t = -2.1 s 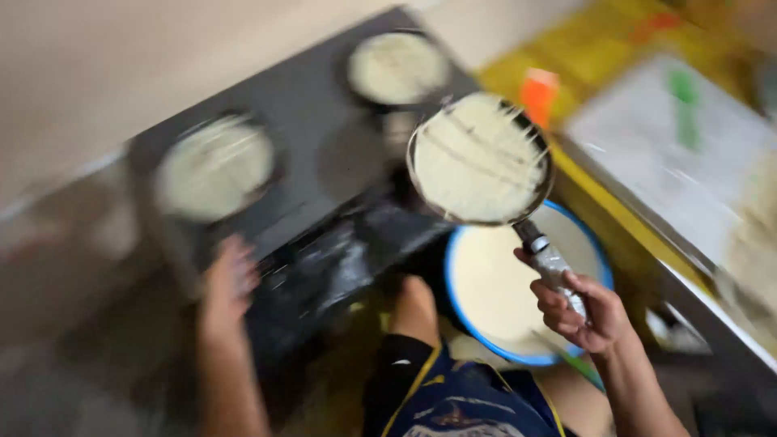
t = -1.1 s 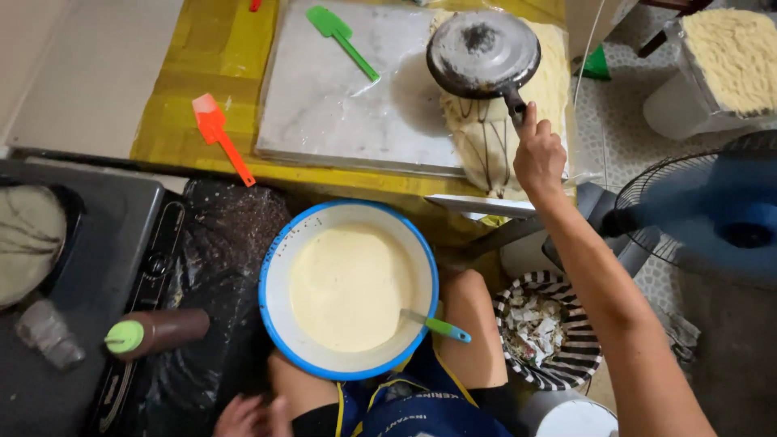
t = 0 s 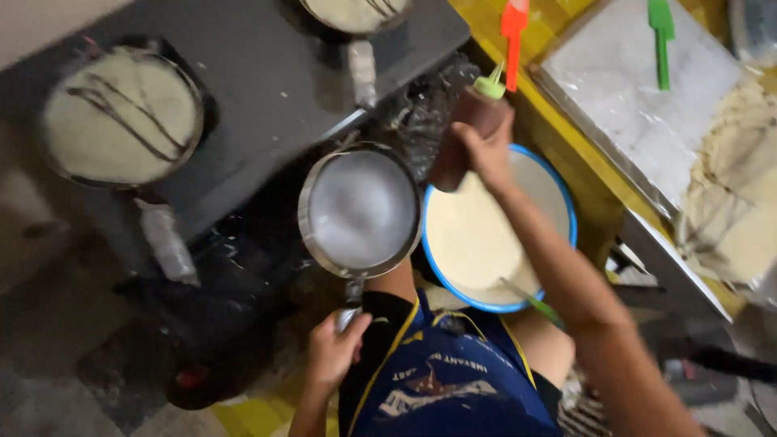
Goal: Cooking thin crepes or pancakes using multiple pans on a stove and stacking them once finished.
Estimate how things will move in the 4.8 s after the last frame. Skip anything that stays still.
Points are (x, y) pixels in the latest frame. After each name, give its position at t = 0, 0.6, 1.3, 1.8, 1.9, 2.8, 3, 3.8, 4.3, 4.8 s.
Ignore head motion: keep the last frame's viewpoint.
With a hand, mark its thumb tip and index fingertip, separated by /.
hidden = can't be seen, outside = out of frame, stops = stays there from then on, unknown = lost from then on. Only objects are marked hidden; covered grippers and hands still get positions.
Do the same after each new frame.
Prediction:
small frying pan with foil-wrapped handle: (361, 211) (536, 256) (242, 187) (445, 212) (460, 218) (495, 215) (481, 194) (509, 186) (536, 248) (552, 245)
chocolate squeeze bottle with green cap: (467, 134) (595, 308) (414, 159) (375, 148) stops
ladle with green handle: (534, 303) hidden hidden (521, 291) (530, 298) (577, 266) (580, 246) (568, 256) (575, 257) (617, 250)
left hand: (368, 317)/(361, 332) (486, 323)/(464, 335) (332, 316)/(333, 326) (411, 312)/(396, 323) (421, 297)/(402, 312) (446, 255)/(434, 272) (443, 242)/(431, 261) (471, 265)/(464, 281) (485, 294)/(460, 303) (481, 307)/(469, 313)
right hand: (454, 130)/(485, 105) (567, 313)/(589, 296) (396, 182)/(417, 140) (516, 293)/(523, 275) (543, 307)/(543, 303) (606, 312)/(607, 284) (609, 292)/(608, 264) (607, 306)/(603, 279) (601, 310)/(610, 286) (641, 317)/(649, 289)

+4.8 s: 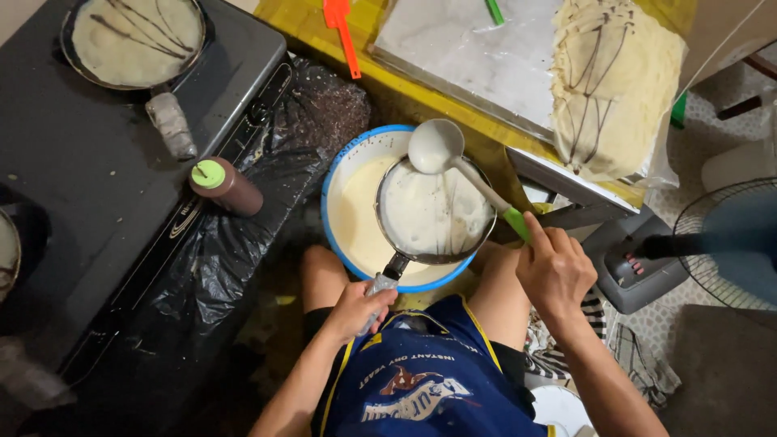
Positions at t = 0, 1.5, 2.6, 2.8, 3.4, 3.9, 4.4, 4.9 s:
small frying pan with foil-wrapped handle: (436, 209) (374, 205) (132, 49) (132, 56) stops
small frying pan with foil-wrapped handle: (135, 39) (135, 39) (547, 95) (636, 48) (608, 63) (619, 61) (618, 55) (330, 120)
ladle with green handle: (487, 192) (470, 274) stops
left hand: (396, 292)/(390, 301) (370, 272)/(363, 285) (172, 116)/(212, 122) (288, 162)/(344, 165) (358, 261)/(380, 266) (365, 273)/(382, 277) (372, 277)/(389, 280) (412, 252)/(392, 229)
right hand: (533, 244)/(526, 216) (274, 140)/(291, 162) (564, 201)/(543, 195) (613, 170)/(641, 135) (621, 162)/(640, 122) (622, 167)/(650, 124) (635, 157)/(659, 110) (422, 222)/(398, 245)

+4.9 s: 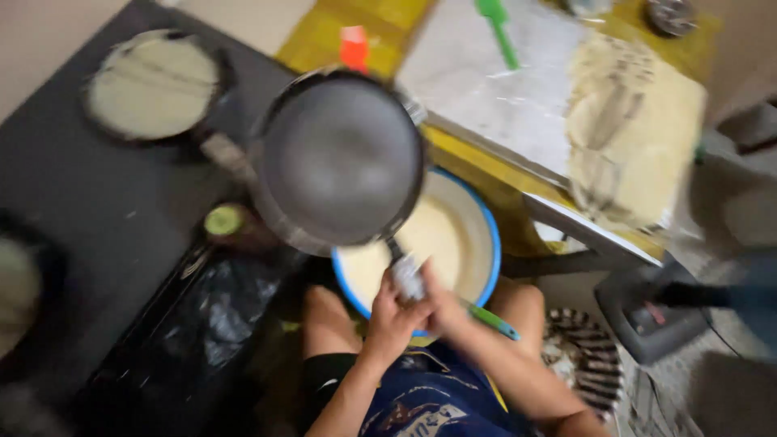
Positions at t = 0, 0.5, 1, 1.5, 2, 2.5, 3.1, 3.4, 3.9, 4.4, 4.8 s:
small frying pan with foil-wrapped handle: (341, 161) (91, 372) (379, 291) (427, 291) (198, 290) (266, 285) (388, 267) (380, 245) (379, 231) (380, 223) (432, 257)
chocolate squeeze bottle with green cap: (237, 227) (234, 228) (449, 338) (507, 308) (357, 236) (306, 237) (246, 238) stops
ladle with green handle: (481, 316) (481, 316) (481, 316) (481, 316) (481, 316) (490, 299) (502, 278) (506, 288) (473, 265) (466, 272) (475, 272)
left hand: (420, 296)/(400, 270) outside (371, 375)/(365, 389) (407, 371)/(399, 384) (292, 403)/(291, 401) (315, 411)/(314, 406) (357, 331)/(340, 332) (350, 313)/(331, 318) (356, 295)/(356, 311) (389, 318)/(394, 324) (401, 303)/(400, 323)
right hand: (431, 263)/(405, 285) (231, 256)/(251, 202) (423, 350)/(437, 301) (478, 328)/(498, 298) (348, 247)/(365, 212) (378, 289)/(377, 257) (538, 289)/(535, 287) (560, 313)/(553, 289) (527, 300)/(517, 272) (529, 310)/(513, 283) (524, 319)/(521, 288)

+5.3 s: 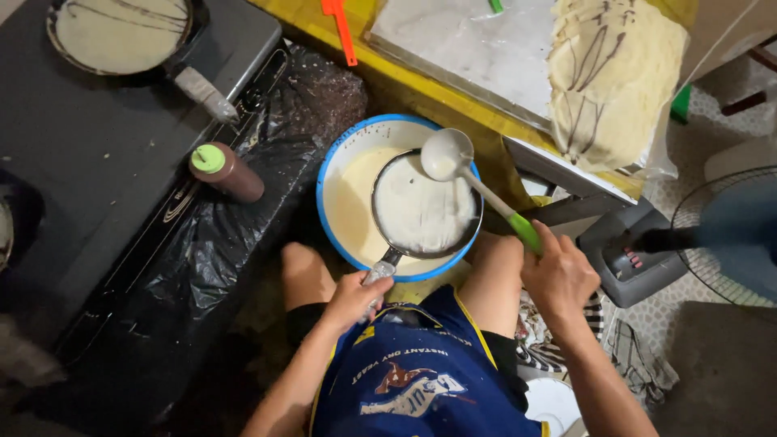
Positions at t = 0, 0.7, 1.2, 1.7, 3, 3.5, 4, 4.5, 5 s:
small frying pan with foil-wrapped handle: (4, 233) (4, 233) (4, 233) (4, 233) (496, 122) (604, 70) (599, 27) (177, 224) (219, 264)
small frying pan with foil-wrapped handle: (426, 204) (383, 194) (405, 209) (379, 206) outside stops
chocolate squeeze bottle with green cap: (227, 172) (227, 172) (227, 172) (227, 172) (227, 172) (227, 172) (227, 172) (243, 175) (259, 178)
ladle with green handle: (492, 198) (490, 199) (449, 253) (467, 261) stops
left hand: (392, 279)/(383, 291) (351, 270)/(334, 269) (343, 278)/(336, 264) (337, 295)/(323, 281) (2, 293)/(45, 282) unknown
right hand: (533, 251)/(534, 221) (520, 246)/(521, 223) (469, 263)/(462, 246) (322, 282)/(322, 262) (528, 225)/(517, 220) (603, 169)/(630, 129) (593, 143)/(611, 108) (307, 289)/(291, 309) (251, 200)/(264, 151)

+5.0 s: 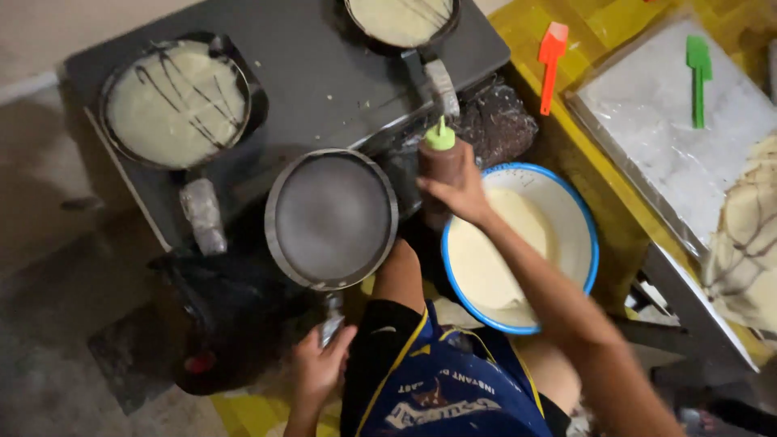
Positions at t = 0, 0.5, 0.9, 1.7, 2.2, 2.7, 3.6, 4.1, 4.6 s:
small frying pan with foil-wrapped handle: (331, 218) (533, 277) (517, 263) (423, 221) (500, 247) (515, 231) (512, 189) (554, 260) (567, 268)
chocolate squeeze bottle with green cap: (439, 170) (588, 334) (611, 316) (390, 160) stops
ladle with green handle: (559, 332) (559, 332) (559, 332) (559, 332) (596, 308) (614, 302) (621, 276) (612, 284) (633, 304)
left hand: (351, 330)/(345, 335) (482, 344)/(459, 361) (468, 337)/(454, 352) (410, 346)/(401, 340) (451, 297)/(423, 303) (466, 270)/(447, 280) (486, 280)/(482, 294) (516, 292)/(493, 306) (505, 321)/(488, 332)
right hand: (424, 185)/(449, 149) (569, 339)/(576, 301) (578, 321)/(603, 293) (482, 280)/(495, 259) (613, 333)/(610, 329) (649, 354)/(651, 328) (649, 335)/(653, 303) (629, 340)/(639, 315) (648, 360)/(661, 334)

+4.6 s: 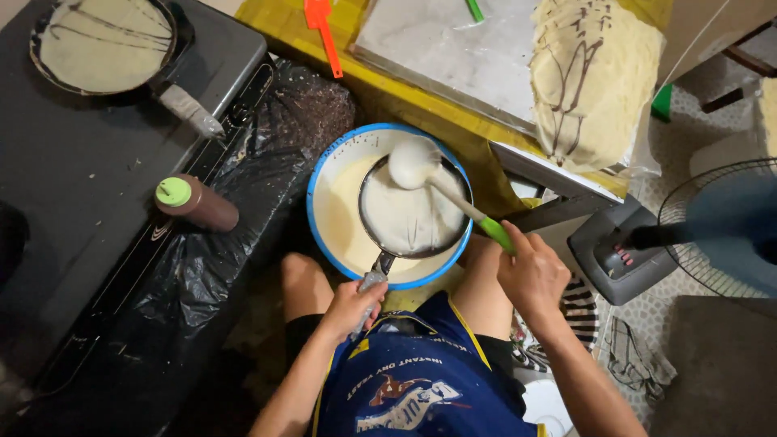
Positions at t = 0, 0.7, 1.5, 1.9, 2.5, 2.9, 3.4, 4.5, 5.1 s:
small frying pan with foil-wrapped handle: (103, 42) (103, 42) (103, 42) (103, 42) (103, 42) outside (409, 50) (535, 13) (12, 382)
small frying pan with foil-wrapped handle: (415, 206) (394, 209) (389, 197) (374, 137) (373, 245) (267, 96) (114, 45) (113, 53) (113, 53)
ladle with green handle: (469, 210) (447, 256) (442, 265) (435, 265) (448, 269) stops
left hand: (387, 283)/(380, 300) (329, 281)/(314, 272) (326, 276)/(305, 273) (347, 244)/(341, 237) (367, 304)/(363, 327) (282, 195)/(292, 219) (182, 100)/(203, 114) (396, 238)/(386, 219) (192, 421)/outside
right hand: (507, 249)/(505, 222) (468, 272)/(463, 261) (451, 271)/(460, 248) (441, 287)/(438, 264) (320, 177)/(318, 167) (148, 63)/(151, 76) (487, 150)/(478, 161) (538, 154)/(548, 150) (212, 242)/(225, 171)

